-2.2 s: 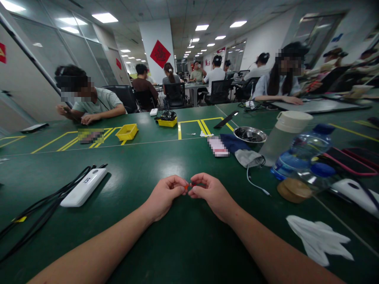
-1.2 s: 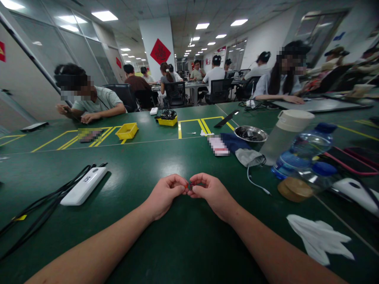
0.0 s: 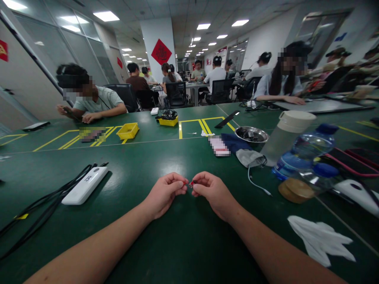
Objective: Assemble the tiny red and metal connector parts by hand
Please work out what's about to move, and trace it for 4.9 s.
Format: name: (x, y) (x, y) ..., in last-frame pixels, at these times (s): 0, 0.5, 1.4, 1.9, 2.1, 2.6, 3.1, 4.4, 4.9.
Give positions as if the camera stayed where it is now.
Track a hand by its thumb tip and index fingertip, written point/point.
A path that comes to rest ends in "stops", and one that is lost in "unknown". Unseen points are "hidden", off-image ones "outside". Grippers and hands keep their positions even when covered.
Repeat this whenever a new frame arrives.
small orange-red connector part: (185, 183) (187, 185) (189, 188) (189, 188) (189, 187) (186, 183) (179, 178) hidden hidden
dark red and metal connector part: (192, 184) (193, 184) (191, 186) (191, 185) (191, 184) (187, 180) (179, 175) hidden hidden
left hand: (185, 183)/(185, 183) (188, 186)/(187, 183) (190, 190)/(190, 184) (191, 189)/(191, 186) (189, 189)/(191, 184) (187, 187)/(186, 178) (179, 177)/(181, 172) (122, 183)/(122, 183) (92, 179)/(105, 177)
right hand: (193, 187)/(193, 182) (193, 187)/(194, 182) (193, 186)/(190, 181) (194, 185)/(193, 183) (193, 187)/(192, 182) (198, 179)/(194, 178) (195, 183)/(191, 184) (195, 183)/(193, 188) (195, 185)/(192, 189)

